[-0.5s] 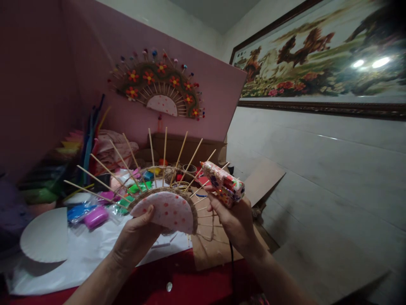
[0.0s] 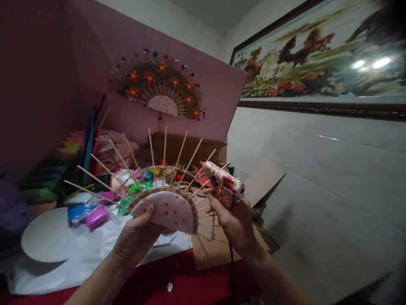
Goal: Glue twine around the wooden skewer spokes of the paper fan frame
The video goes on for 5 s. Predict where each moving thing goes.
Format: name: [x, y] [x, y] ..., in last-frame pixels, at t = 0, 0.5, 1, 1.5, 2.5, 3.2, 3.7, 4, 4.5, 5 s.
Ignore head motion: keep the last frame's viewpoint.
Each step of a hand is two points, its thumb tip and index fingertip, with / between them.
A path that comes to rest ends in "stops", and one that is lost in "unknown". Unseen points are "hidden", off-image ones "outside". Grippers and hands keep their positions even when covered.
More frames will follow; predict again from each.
floral hot glue gun: [223, 184] [227, 185] [221, 184] [226, 183] [220, 183] [221, 181] [238, 196] [233, 200] [231, 199] [230, 198]
right hand: [208, 193]/[205, 191] [210, 193]/[206, 187] [207, 194]/[204, 191] [210, 192]/[208, 194] [212, 191]/[217, 183] [212, 191]/[215, 186] [224, 207]/[227, 220] [221, 213]/[227, 231] [220, 209]/[227, 229] [220, 209]/[226, 225]

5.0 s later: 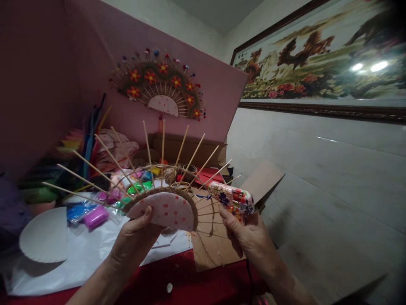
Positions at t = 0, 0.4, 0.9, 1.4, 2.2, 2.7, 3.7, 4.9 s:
paper fan frame with wooden skewers: [164, 208] [164, 209] [164, 209] [164, 208] [160, 205] [156, 206] [160, 208] [159, 208]
floral hot glue gun: [231, 199] [231, 199] [231, 199] [232, 199] [275, 193] [213, 208] [216, 202] [216, 202]
left hand: [155, 203]/[163, 194] [155, 204]/[164, 194] [155, 204]/[164, 194] [154, 203]/[162, 193] [149, 201]/[154, 191] [145, 199]/[148, 190] [150, 199]/[154, 191] [148, 201]/[154, 192]
right hand: [221, 209]/[226, 226] [221, 210]/[227, 224] [220, 209]/[226, 223] [222, 210]/[226, 223] [252, 197]/[252, 206] [225, 207]/[224, 203] [205, 190]/[207, 195] [205, 187]/[205, 192]

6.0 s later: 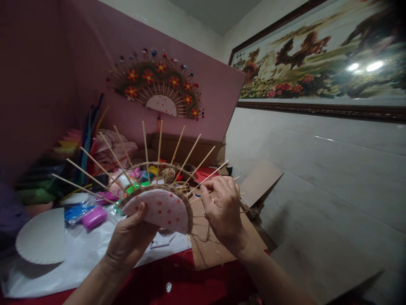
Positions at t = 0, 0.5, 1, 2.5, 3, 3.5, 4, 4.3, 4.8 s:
paper fan frame with wooden skewers: [157, 208] [157, 207] [158, 207] [158, 204] [157, 203] [158, 201] [153, 199] [150, 198] [149, 199]
floral hot glue gun: [214, 201] [214, 201] [214, 201] [214, 201] [214, 201] [214, 201] [216, 210] [230, 200] [259, 225]
left hand: [147, 200]/[153, 192] [147, 201]/[152, 191] [147, 200]/[152, 192] [146, 201]/[152, 188] [146, 201]/[151, 187] [144, 199]/[151, 185] [143, 199]/[147, 184] [140, 197]/[141, 181] [142, 199]/[144, 185]
right hand: [203, 186]/[203, 190] [203, 187]/[202, 190] [203, 186]/[202, 191] [222, 208]/[216, 204] [217, 210]/[212, 205] [251, 206]/[254, 209] [216, 217]/[217, 209] [226, 202]/[225, 204] [247, 241]/[246, 240]

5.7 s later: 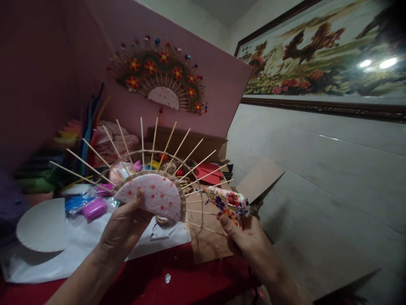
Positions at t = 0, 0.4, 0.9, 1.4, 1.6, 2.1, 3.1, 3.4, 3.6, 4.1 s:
paper fan frame with wooden skewers: [151, 192] [151, 193] [151, 194] [152, 194] [151, 194] [152, 194] [151, 193] [146, 190] [141, 187] [144, 188]
floral hot glue gun: [227, 202] [227, 203] [227, 204] [227, 204] [227, 204] [227, 205] [234, 205] [270, 200] [241, 197] [212, 204]
left hand: [144, 190]/[144, 177] [144, 191]/[146, 178] [145, 190]/[145, 180] [146, 190]/[145, 180] [146, 191]/[145, 180] [144, 190]/[145, 181] [145, 190]/[144, 178] [140, 189]/[142, 176] [135, 186]/[135, 171] [138, 186]/[138, 170]
right hand: [220, 218]/[222, 226] [219, 217]/[227, 233] [219, 217]/[226, 231] [218, 218]/[227, 232] [219, 218]/[222, 229] [220, 219]/[219, 229] [228, 219]/[217, 220] [255, 204]/[241, 206] [233, 197]/[233, 204] [237, 199]/[237, 199]

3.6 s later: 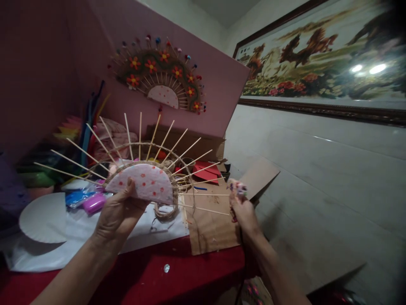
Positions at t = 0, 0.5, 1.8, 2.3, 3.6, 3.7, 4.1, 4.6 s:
paper fan frame with wooden skewers: [141, 181] [144, 182] [149, 186] stops
floral hot glue gun: [237, 190] [213, 196] stops
left hand: [135, 180]/[136, 166] [139, 180]/[139, 165] [143, 185]/[143, 174] [143, 185]/[142, 171] [145, 185]/[144, 169] stops
right hand: [230, 193]/[229, 199] [233, 194]/[233, 195] [205, 187]/[203, 191] [205, 186]/[204, 188] stops

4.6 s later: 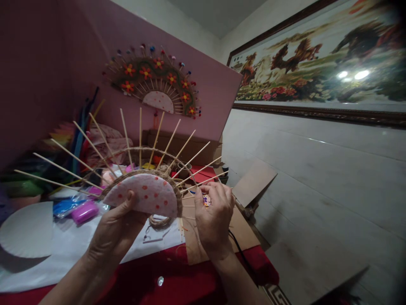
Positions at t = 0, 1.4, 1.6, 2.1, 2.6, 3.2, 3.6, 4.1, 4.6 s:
left hand: [137, 192]/[138, 174] [137, 193]/[138, 175] [137, 193]/[138, 176] [135, 190]/[134, 175] [136, 193]/[138, 180] [139, 193]/[140, 179] [136, 192]/[137, 174] [132, 188]/[135, 171] [128, 188]/[133, 172]
right hand: [199, 188]/[198, 192] [197, 188]/[197, 190] [198, 188]/[196, 191] [202, 188]/[198, 188] [199, 189]/[197, 191] [200, 186]/[198, 185] [220, 215]/[219, 219] [193, 238]/[189, 243] [199, 216]/[198, 208]

